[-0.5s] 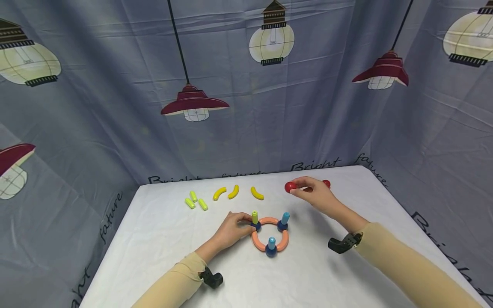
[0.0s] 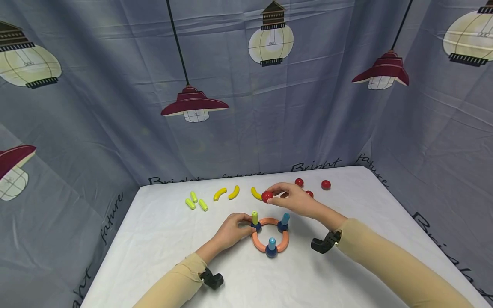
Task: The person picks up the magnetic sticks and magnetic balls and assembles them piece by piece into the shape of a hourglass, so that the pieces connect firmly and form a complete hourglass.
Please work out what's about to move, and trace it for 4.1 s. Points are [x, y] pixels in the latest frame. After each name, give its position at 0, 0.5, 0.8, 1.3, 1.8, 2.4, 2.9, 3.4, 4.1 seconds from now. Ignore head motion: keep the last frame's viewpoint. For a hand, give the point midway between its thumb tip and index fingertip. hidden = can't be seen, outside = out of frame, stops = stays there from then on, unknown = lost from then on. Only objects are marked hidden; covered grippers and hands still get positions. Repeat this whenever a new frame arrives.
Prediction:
red magnetic ball: [267, 197] [257, 205] [255, 208] [255, 208] [255, 209] [255, 209] [255, 209] [255, 209] [262, 210]
left hand: [260, 225] [260, 226] [260, 226] [260, 226] [260, 226] [260, 225] [258, 214] [262, 209] [268, 211]
right hand: [271, 198] [262, 206] [259, 209] [259, 210] [267, 203] [294, 209] [290, 218] [287, 219] [282, 219]

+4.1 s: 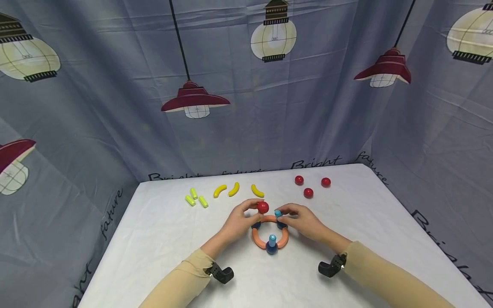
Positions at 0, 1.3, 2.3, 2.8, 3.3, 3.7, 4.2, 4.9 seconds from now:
red magnetic ball: [263, 207] [269, 209] [262, 209] [264, 210] [265, 209] [268, 210] [273, 210] [273, 210]
left hand: [268, 208] [267, 219] [263, 234] [267, 225] [271, 212] [274, 212] [278, 213] [278, 215]
right hand: [282, 216] [280, 218] [285, 210] [297, 213] [291, 217] [287, 218] stops

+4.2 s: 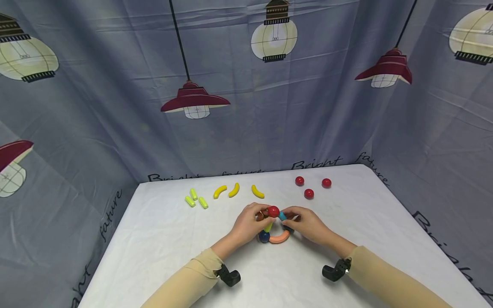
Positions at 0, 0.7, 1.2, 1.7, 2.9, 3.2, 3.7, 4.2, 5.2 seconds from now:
lime green magnetic stick: [190, 201] [190, 201] [190, 201] [190, 201] [190, 201] [190, 202] [189, 199] [184, 200] [180, 203]
left hand: [278, 215] [278, 216] [269, 230] [259, 216] [210, 201] [193, 200] [192, 198] [184, 203] [180, 207]
right hand: [286, 219] [284, 220] [291, 225] [280, 241] [288, 223] stops

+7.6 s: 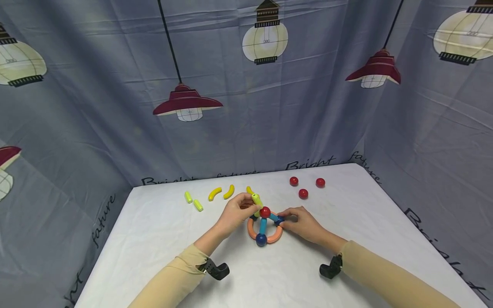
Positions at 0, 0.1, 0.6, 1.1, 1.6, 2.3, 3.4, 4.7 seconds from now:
lime green magnetic stick: [257, 201] [257, 201] [257, 203] [257, 205] [257, 205] [257, 204] [261, 197] [270, 206]
left hand: [263, 204] [263, 205] [262, 206] [262, 208] [263, 217] [264, 238] [252, 223] [254, 214]
right hand: [284, 220] [284, 220] [283, 220] [283, 221] [283, 221] [283, 220] [280, 237] [284, 231]

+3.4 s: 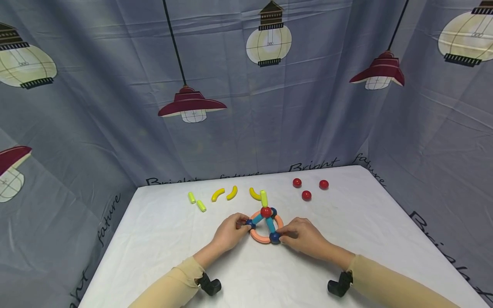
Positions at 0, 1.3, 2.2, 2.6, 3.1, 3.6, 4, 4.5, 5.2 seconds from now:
lime green magnetic stick: [264, 198] [273, 207] stops
lime green magnetic stick: [201, 205] [201, 205] [200, 203] [200, 203] [199, 205] [206, 204] [225, 204] [241, 205] [254, 210]
left hand: [254, 224] [257, 215] [205, 203] [201, 205] [201, 207] [210, 205] [229, 204] [245, 206] [259, 212]

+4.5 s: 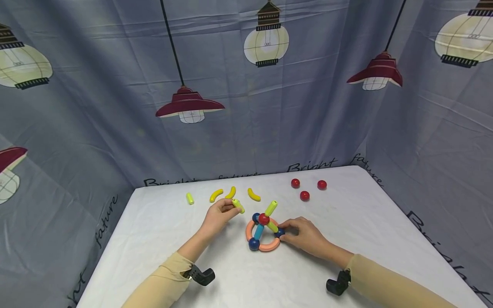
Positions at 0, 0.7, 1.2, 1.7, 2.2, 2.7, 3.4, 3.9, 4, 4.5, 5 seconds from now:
lime green magnetic stick: [239, 206] [252, 211] stops
left hand: [243, 207] [257, 213] [260, 214] [260, 228] [258, 242] [256, 240] [255, 240] [256, 240] [256, 240] [256, 240] [256, 216]
right hand: [283, 234] [283, 234] [283, 234] [283, 234] [284, 238] [287, 234] [309, 211] [315, 197] [314, 196] [311, 197] [309, 195]

